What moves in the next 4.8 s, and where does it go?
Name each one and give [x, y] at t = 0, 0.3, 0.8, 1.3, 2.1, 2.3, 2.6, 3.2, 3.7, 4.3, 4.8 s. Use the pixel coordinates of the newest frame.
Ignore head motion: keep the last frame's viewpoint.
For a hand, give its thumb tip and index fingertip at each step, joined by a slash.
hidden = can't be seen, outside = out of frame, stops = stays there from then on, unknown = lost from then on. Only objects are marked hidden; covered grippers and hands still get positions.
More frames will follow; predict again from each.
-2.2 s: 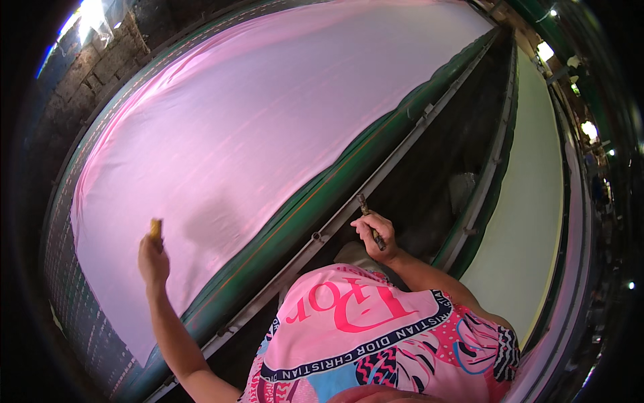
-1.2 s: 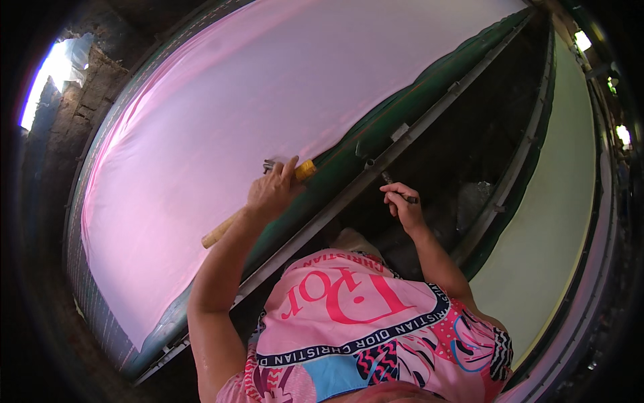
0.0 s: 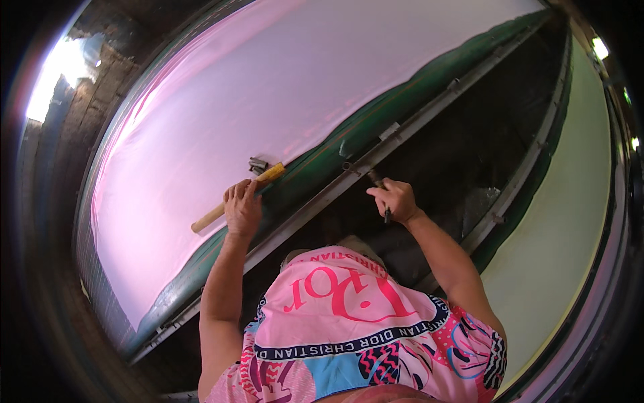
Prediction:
bamboo stick with yellow end: [240, 197] [240, 197] [258, 218] [268, 233] [260, 247] [259, 248] [259, 247] [258, 247] [259, 246] [258, 245] [251, 247]
metal ratchet wrench: [380, 193] [363, 164] [367, 159] [365, 162] [343, 197] [332, 202] [324, 204] [326, 205] [331, 231] [339, 217] [332, 232]
small metal rail clamp: [349, 168] [350, 165] [353, 165] [344, 170] [320, 205] [308, 208] [303, 211] [303, 210] hidden hidden hidden
left hand: [257, 197]/[255, 178] [245, 198]/[246, 182] [266, 220]/[266, 201] [282, 230]/[281, 213] [270, 247]/[270, 232] [268, 248]/[269, 232] [267, 249]/[268, 232] [305, 216]/[298, 185] [304, 213]/[310, 191] [307, 212]/[308, 199] [310, 213]/[311, 200]
right hand: [374, 192]/[369, 188] [350, 171]/[354, 156] [351, 168]/[356, 156] [343, 166]/[351, 158] [324, 205]/[323, 193] [318, 207]/[313, 196] [313, 210]/[308, 200] [318, 208]/[313, 191] [331, 226]/[323, 215] [331, 218]/[326, 217] [330, 230]/[328, 218]

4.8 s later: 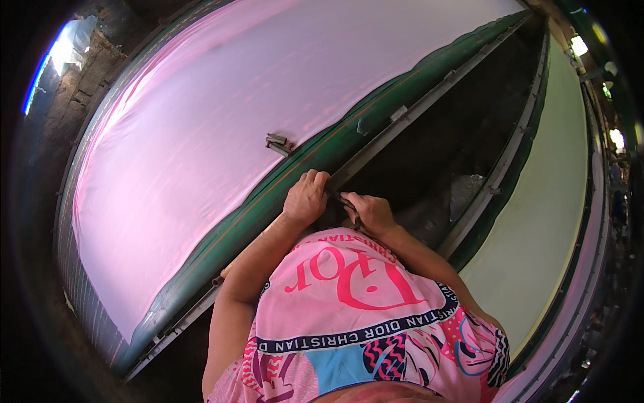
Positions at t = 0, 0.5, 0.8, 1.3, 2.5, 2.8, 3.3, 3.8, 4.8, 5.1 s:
metal ratchet wrench: [349, 210] [352, 215] [347, 217] [348, 216] [338, 227] [337, 200] [334, 217] [344, 209] [354, 194] [335, 209]
left hand: [325, 192]/[326, 178] [328, 191]/[328, 179] [325, 195]/[327, 185] [323, 199]/[327, 188] [293, 218]/[291, 202] [287, 224]/[286, 207] stops
right hand: [347, 209]/[344, 196] [347, 205]/[344, 194] [341, 209]/[342, 198] [339, 214]/[341, 202] [332, 227]/[324, 227] [333, 210]/[326, 213] [334, 221]/[326, 225] [337, 213]/[330, 213] [344, 192]/[342, 200] [326, 209]/[327, 215]

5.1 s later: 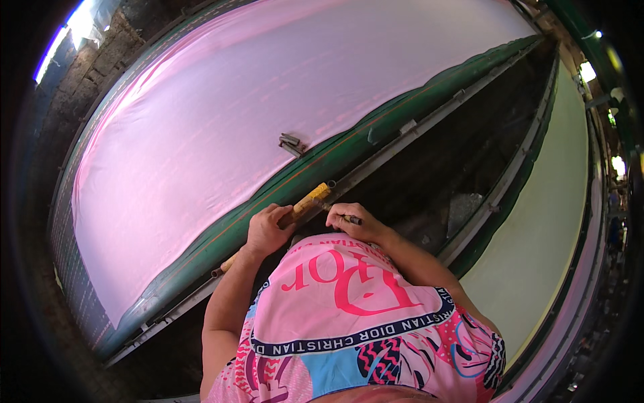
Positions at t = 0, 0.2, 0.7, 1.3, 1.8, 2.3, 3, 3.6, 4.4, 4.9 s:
bamboo stick with yellow end: [276, 227] [276, 227] [276, 226] [278, 164] [273, 142] [383, 134] [397, 132] [376, 155] [370, 160] [373, 155]
metal ratchet wrench: [339, 213] [348, 198] [349, 197] [385, 170] [429, 140] [406, 131] [458, 117] [435, 111] [424, 118] [421, 117]
small metal rail clamp: [291, 149] [291, 149] [291, 149] [291, 149] hidden hidden [445, 119] [428, 116] [420, 125] [419, 124]
left hand: [293, 227]/[291, 209] [292, 227]/[291, 209] [291, 227]/[291, 209] [284, 174]/[272, 169] [284, 155]/[271, 157] [393, 133]/[386, 129] [421, 128]/[409, 110] [395, 152]/[386, 136] [391, 156]/[381, 143] [404, 141]/[403, 114]
right hand: [331, 213]/[331, 218] [340, 200]/[337, 206] [341, 195]/[341, 207] [373, 171]/[370, 170] [418, 141]/[417, 137] [397, 141]/[391, 134] [444, 122]/[443, 115] [432, 120]/[428, 107] [423, 129]/[418, 117] [421, 129]/[416, 118]

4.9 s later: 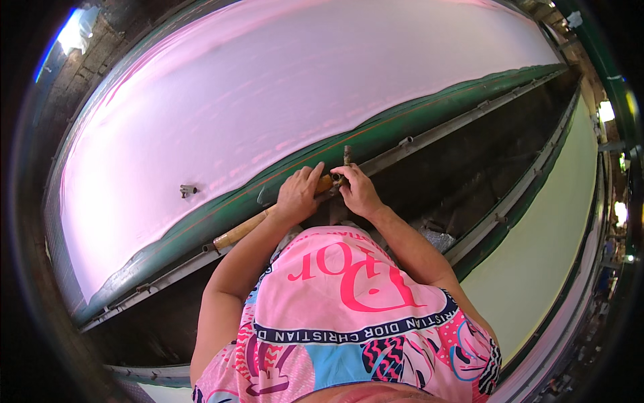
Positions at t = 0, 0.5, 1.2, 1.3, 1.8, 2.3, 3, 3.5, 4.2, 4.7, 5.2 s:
bamboo stick with yellow end: [274, 212] [269, 213] [270, 213] [270, 213] [267, 212] [261, 215] [259, 217] [271, 210] [272, 211] [273, 211] [221, 157]
metal ratchet wrench: [345, 169] [351, 209] [349, 209] [354, 208] [352, 210] [344, 211] [349, 203] [374, 199] [364, 196] [351, 190] [426, 170]
left hand: [320, 195]/[321, 164] [329, 185]/[340, 173] [330, 185]/[339, 176] [330, 185]/[338, 177] [328, 183]/[339, 173] [327, 185]/[337, 177] [326, 185]/[335, 174] [307, 197]/[303, 187] [308, 199]/[304, 187] [308, 199]/[304, 188] [224, 163]/[220, 161]
right hand: [343, 184]/[335, 172] [351, 210]/[351, 196] [343, 201]/[344, 196] [345, 200]/[344, 199] [345, 207]/[349, 198] [340, 204]/[343, 196] [343, 197]/[341, 199] [360, 203]/[364, 204] [349, 197]/[348, 200] [343, 193]/[344, 199] [415, 165]/[411, 158]

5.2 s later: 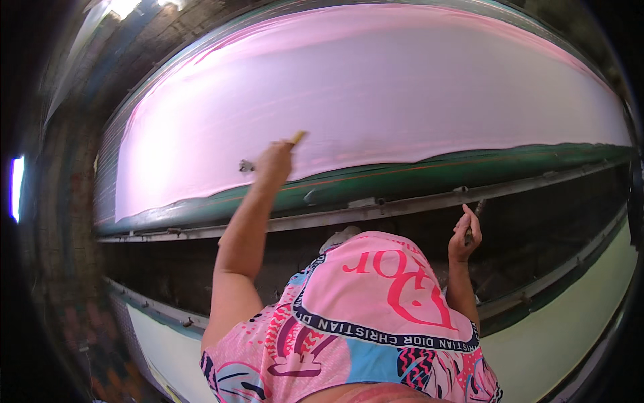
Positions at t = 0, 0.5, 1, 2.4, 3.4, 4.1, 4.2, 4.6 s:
bamboo stick with yellow end: [287, 148] [230, 158] [299, 122] [429, 128] stops
metal ratchet wrench: [473, 223] [456, 223] [465, 223] [452, 221] [461, 222] [497, 209] [505, 208] [534, 200]
small metal rail clamp: [247, 166] [242, 173] hidden [457, 133] stops
small metal rail clamp: [461, 190] [461, 190] [461, 190] [457, 189] [460, 190] [497, 195] [502, 191] [538, 186]
left hand: [287, 154]/[285, 152] [239, 164]/[232, 163] [298, 127]/[295, 126] [439, 201]/[450, 189] [446, 197]/[456, 189] [465, 192]/[476, 176] [453, 164]/[464, 145] [424, 130]/[430, 123]
right hand: [464, 214]/[462, 206] [449, 220]/[444, 217] [458, 222]/[456, 215] [443, 223]/[439, 218] [452, 222]/[449, 215] [484, 200]/[491, 194] [493, 198]/[497, 192] [526, 191]/[529, 186]

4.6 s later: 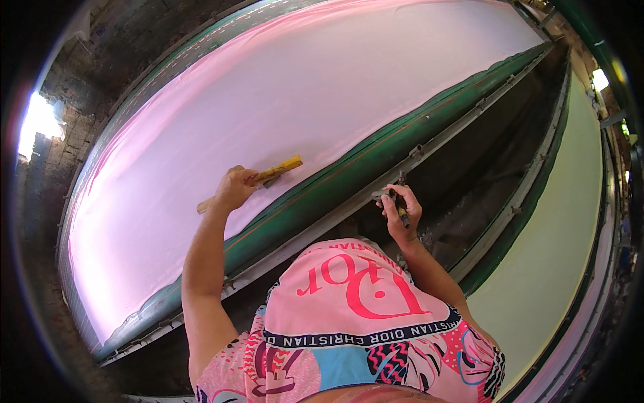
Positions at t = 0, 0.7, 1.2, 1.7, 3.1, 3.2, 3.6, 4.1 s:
bamboo stick with yellow end: [250, 183] [293, 236] [282, 243] stops
metal ratchet wrench: [401, 200] [374, 196] [357, 202] [352, 207] [352, 216] [352, 217] [376, 235] [369, 221]
small metal rail clamp: [384, 194] [359, 195] [343, 203] stops
left hand: [253, 186]/[257, 175] [300, 243]/[300, 226] [288, 248]/[288, 232] [296, 248]/[294, 227] [338, 213]/[342, 200] [338, 214]/[343, 199] [331, 219]/[333, 186] [330, 218]/[339, 192]
right hand: [385, 197]/[387, 188] [362, 197]/[361, 185] [345, 207]/[343, 196] [344, 211]/[341, 201] [346, 219]/[347, 210] [348, 219]/[347, 209] [360, 231]/[357, 225] [356, 222]/[357, 220]

